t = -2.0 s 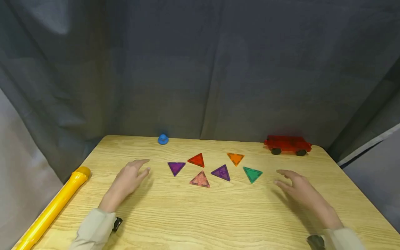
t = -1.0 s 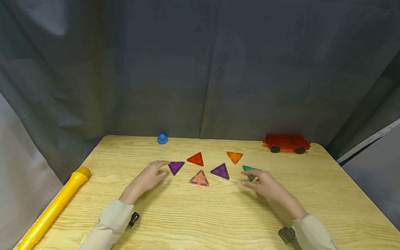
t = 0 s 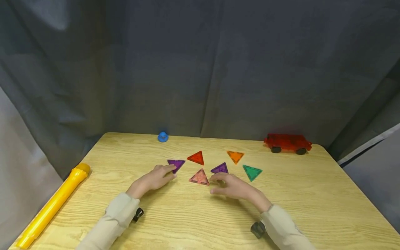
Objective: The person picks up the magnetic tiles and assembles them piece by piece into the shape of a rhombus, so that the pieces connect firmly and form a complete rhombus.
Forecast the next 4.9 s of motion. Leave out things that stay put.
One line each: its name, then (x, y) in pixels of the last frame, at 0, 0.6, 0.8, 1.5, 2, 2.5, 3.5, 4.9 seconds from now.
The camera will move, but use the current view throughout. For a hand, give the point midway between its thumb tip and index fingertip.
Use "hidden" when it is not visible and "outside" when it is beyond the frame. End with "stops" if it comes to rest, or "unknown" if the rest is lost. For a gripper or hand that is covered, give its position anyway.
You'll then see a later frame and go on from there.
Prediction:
purple triangular magnetic tile: (176, 165) (176, 165) (176, 167) (177, 173) (176, 176) (178, 178) (178, 178) (189, 185)
pink triangular magnetic tile: (199, 178) (199, 178) (199, 178) (199, 178) (201, 182) (204, 186) stops
left hand: (182, 169) (183, 173) (182, 174) (184, 181) (184, 183) (185, 185) (188, 178) (200, 185)

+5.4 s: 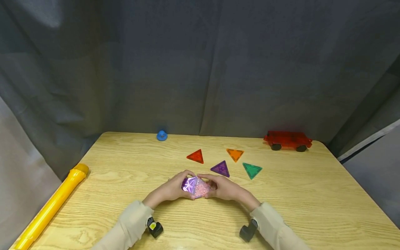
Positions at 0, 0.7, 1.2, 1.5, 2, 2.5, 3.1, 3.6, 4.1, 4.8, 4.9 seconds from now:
red triangular magnetic tile: (196, 156) (196, 156) (196, 156) (196, 156) (196, 156) (196, 156) (196, 156) (196, 156) (196, 158) (197, 167) (196, 168)
right hand: (206, 184) (207, 185) (206, 187) (205, 189) (205, 189) (206, 188) (205, 166) (204, 164) (204, 167) (206, 179) (206, 179)

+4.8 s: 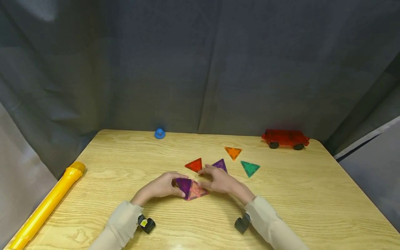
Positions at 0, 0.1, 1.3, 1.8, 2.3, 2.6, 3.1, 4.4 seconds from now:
red triangular magnetic tile: (195, 165) (195, 166) (195, 167) (195, 167) (197, 168) (198, 167) (201, 170) (201, 179)
right hand: (204, 177) (204, 178) (203, 163) (203, 163) (203, 163) (204, 163) (207, 165) (207, 173)

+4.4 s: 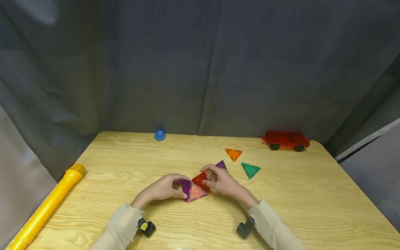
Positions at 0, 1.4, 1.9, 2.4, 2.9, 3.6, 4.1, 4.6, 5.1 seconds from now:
purple triangular magnetic tile: (186, 187) (190, 188) (186, 186) (183, 184) (180, 182) stops
pink triangular magnetic tile: (196, 192) (196, 192) (193, 190) (191, 187) (188, 185) stops
red triangular magnetic tile: (201, 181) (196, 184) (192, 180) (189, 178) (186, 176) stops
purple triangular magnetic tile: (222, 166) (222, 166) (222, 166) (222, 166) (222, 166) (222, 166) (219, 169) (216, 176) (212, 183)
left hand: (195, 185) (199, 184) (199, 182) (197, 181) (193, 179) stops
right hand: (207, 175) (203, 181) (202, 179) (200, 180) (210, 178) (228, 174) (227, 177) (225, 184) (222, 193)

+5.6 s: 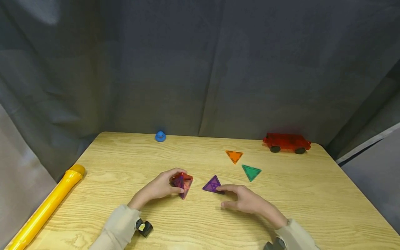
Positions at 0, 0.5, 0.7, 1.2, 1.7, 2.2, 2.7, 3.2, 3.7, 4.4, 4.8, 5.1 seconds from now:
green triangular magnetic tile: (251, 172) (251, 172) (251, 172) (251, 172) (251, 172) (250, 172) (246, 179) (245, 180) (245, 180) (245, 179) (244, 181) (242, 183)
left hand: (192, 180) (193, 174) (194, 170) (210, 176) (220, 189) (219, 193) (218, 199) (220, 192) (223, 185) stops
right hand: (223, 194) (230, 187) (236, 183) (250, 175) (254, 175) (254, 178) (252, 185) (253, 180) (252, 177) (251, 178) (249, 179) (247, 183)

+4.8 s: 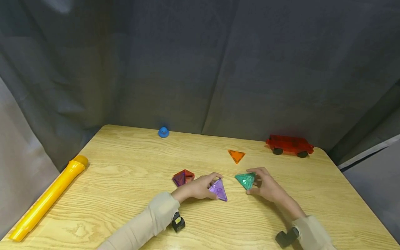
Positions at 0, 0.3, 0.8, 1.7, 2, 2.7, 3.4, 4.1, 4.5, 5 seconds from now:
green triangular magnetic tile: (246, 181) (244, 183) (243, 184) (233, 187) (232, 187) (231, 190) (230, 192) stops
right hand: (251, 180) (249, 183) (248, 183) (239, 186) (238, 188) (235, 189) (235, 191) (234, 192) (233, 192) (241, 169)

